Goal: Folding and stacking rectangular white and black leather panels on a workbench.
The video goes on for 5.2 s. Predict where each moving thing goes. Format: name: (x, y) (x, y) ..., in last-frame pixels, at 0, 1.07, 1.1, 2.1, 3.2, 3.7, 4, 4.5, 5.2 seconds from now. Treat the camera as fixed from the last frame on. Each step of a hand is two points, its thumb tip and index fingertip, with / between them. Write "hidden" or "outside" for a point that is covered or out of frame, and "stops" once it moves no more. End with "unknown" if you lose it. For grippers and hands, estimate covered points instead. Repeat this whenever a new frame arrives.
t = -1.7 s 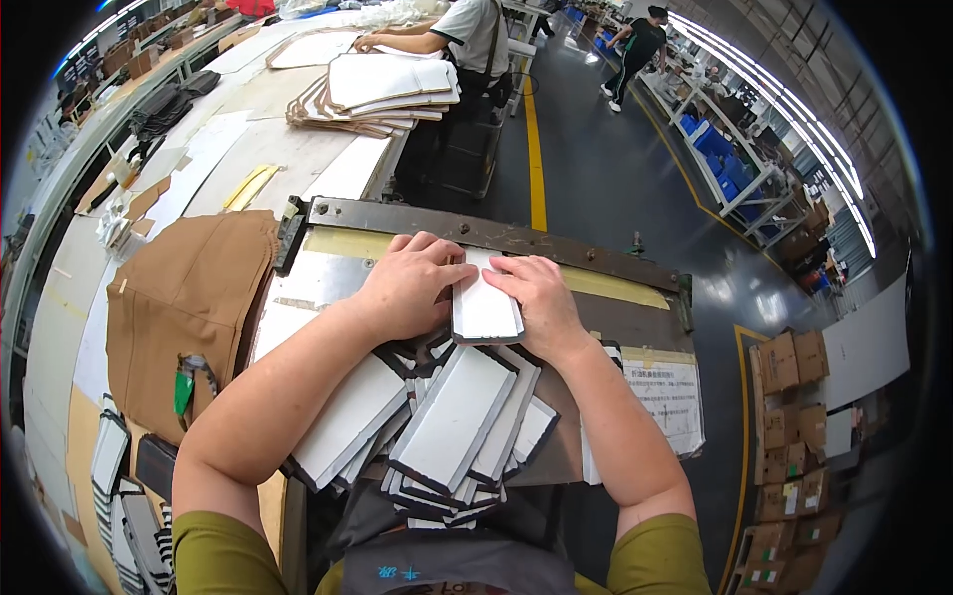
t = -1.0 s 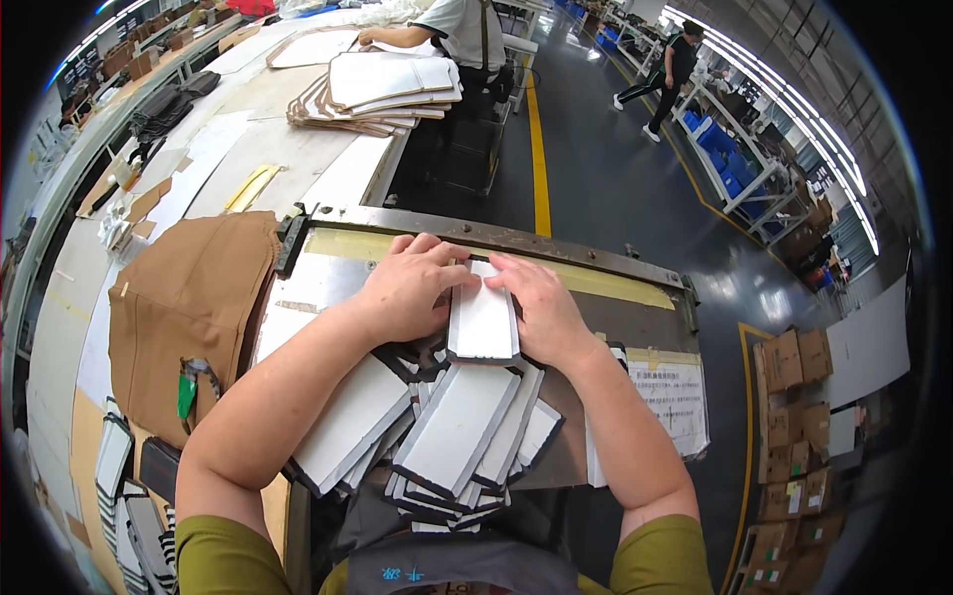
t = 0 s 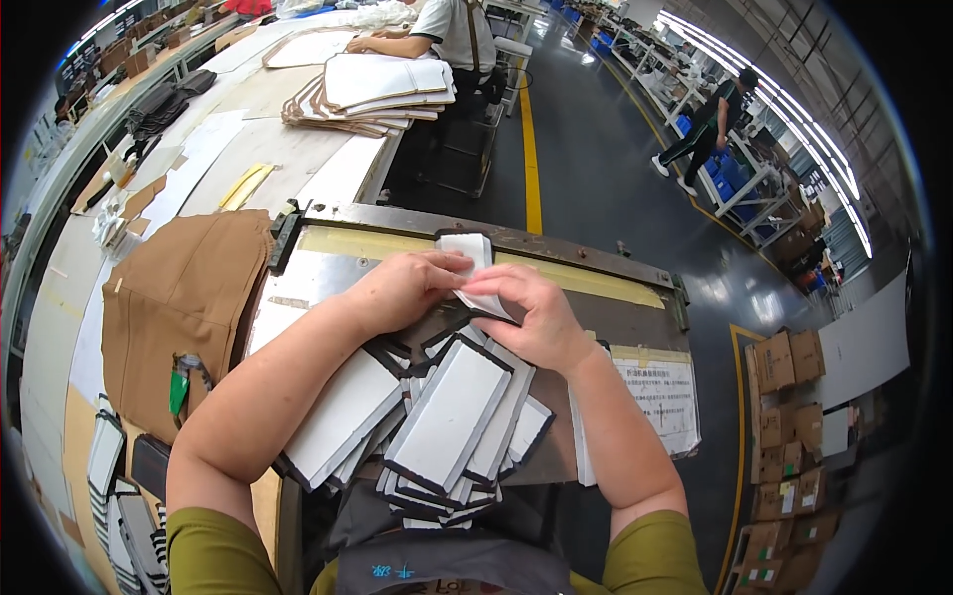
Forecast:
white and black leather panel: (474, 274) (477, 295) (478, 293) (481, 418) (468, 418) stops
white and black leather panel: (584, 427) (584, 427) (584, 427) (584, 427) (604, 414) (641, 393) (725, 379) (488, 274) (471, 289)
white and black leather panel: hidden hidden hidden (636, 401) hidden (606, 422) (606, 416) (583, 425) (583, 425)
left hand: (439, 291)/(471, 280) (439, 293)/(462, 285) (438, 293)/(461, 285) (482, 412)/(519, 411) (538, 419)/(590, 374) (553, 389)/(593, 347) (561, 389)/(596, 362) (441, 294)/(476, 284) (435, 290)/(467, 275)
right hand: (484, 324)/(473, 297) (494, 303)/(476, 276) (491, 303)/(474, 277) (607, 355)/(602, 330) (560, 482)/(575, 443) (660, 395)/(651, 387) (746, 385)/(744, 374) (478, 305)/(467, 287) (497, 297)/(477, 277)

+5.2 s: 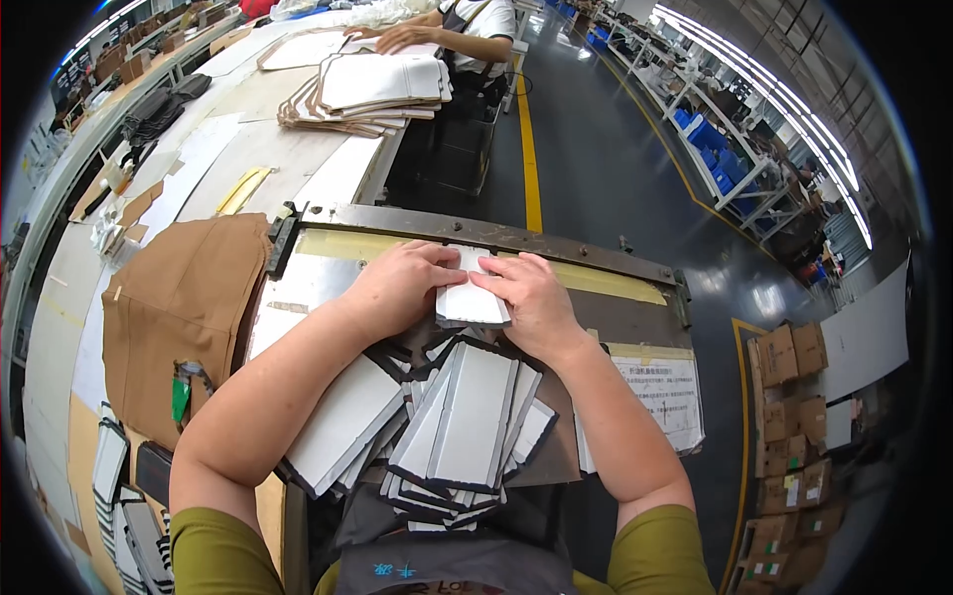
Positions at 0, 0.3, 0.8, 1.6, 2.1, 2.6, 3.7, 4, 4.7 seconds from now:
white and black leather panel: (471, 292) (475, 290) (476, 302) (488, 205) (480, 276) (484, 287) (475, 317) (486, 417) (478, 417)
white and black leather panel: (585, 431) (585, 431) (585, 431) (585, 431) (585, 431) (585, 431) (585, 431) (585, 431) (605, 429)
left hand: (435, 293)/(467, 277) (438, 291)/(463, 276) (431, 295)/(465, 282) (446, 245)/(446, 217) (437, 298)/(479, 289) (436, 289)/(465, 276) (438, 290)/(472, 286) (453, 358)/(496, 374) (471, 380)/(498, 360)
right hand: (498, 298)/(477, 279) (499, 296)/(479, 276) (492, 305)/(478, 281) (539, 249)/(548, 245) (485, 317)/(483, 285) (499, 313)/(475, 274) (524, 306)/(516, 262) (598, 310)/(592, 272) (622, 454)/(610, 437)

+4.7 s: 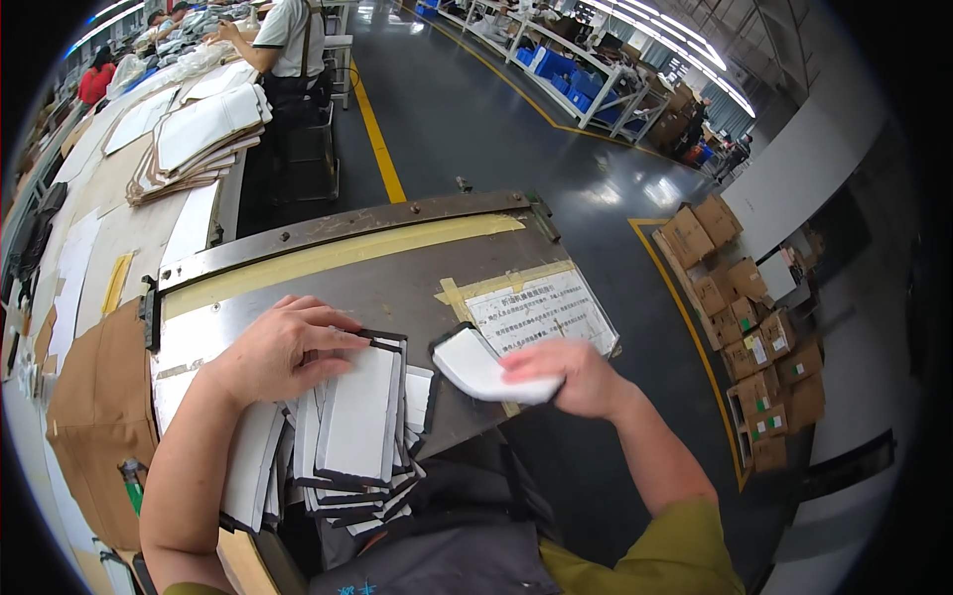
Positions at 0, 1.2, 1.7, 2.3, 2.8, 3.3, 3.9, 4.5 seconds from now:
white and black leather panel: (491, 372) (301, 296) (306, 303) (308, 309) (280, 253) (293, 285) (305, 287) (308, 299)
left hand: (344, 375)/(362, 347) (292, 309)/(309, 284) (297, 313)/(312, 286) (292, 309)/(311, 291) (302, 283)/(303, 280) (300, 329)/(318, 286) (290, 313)/(309, 282) (290, 311)/(309, 285)
right hand: (532, 388)/(509, 377) (355, 296)/(324, 277) (348, 297)/(326, 277) (345, 297)/(327, 271) (335, 276)/(342, 259) (345, 314)/(327, 299) (353, 297)/(324, 279) (345, 301)/(316, 278)

